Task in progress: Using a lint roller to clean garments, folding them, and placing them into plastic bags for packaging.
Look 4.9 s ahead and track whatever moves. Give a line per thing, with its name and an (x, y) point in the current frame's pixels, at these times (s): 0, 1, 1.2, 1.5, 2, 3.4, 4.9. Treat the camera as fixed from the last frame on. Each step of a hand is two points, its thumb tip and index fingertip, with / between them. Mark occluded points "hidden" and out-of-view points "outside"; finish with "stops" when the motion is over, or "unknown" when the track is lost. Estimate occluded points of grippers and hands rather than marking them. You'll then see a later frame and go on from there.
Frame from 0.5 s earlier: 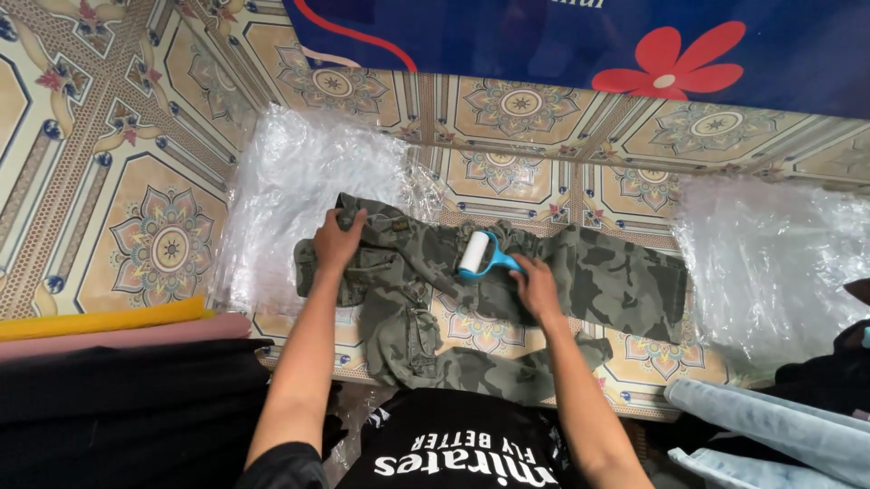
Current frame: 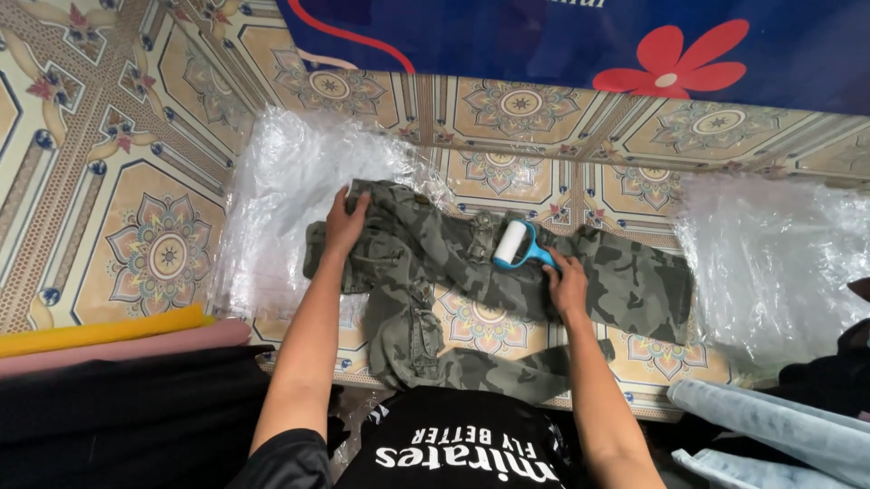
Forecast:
blue lint roller: (521, 246) (516, 249) (540, 271) (487, 280) (587, 296) (480, 286) (381, 247)
left hand: (367, 193)/(346, 189) (395, 267)/(403, 255) (409, 287)/(397, 279) (412, 265)/(414, 247) (434, 282)/(422, 238) (427, 294)/(417, 287) (402, 244)/(417, 254)
right hand: (547, 265)/(547, 247) (544, 270)/(537, 250) (562, 281)/(556, 265) (520, 291)/(502, 273) (627, 319)/(610, 289) (501, 304)/(487, 286) (514, 306)/(520, 279)

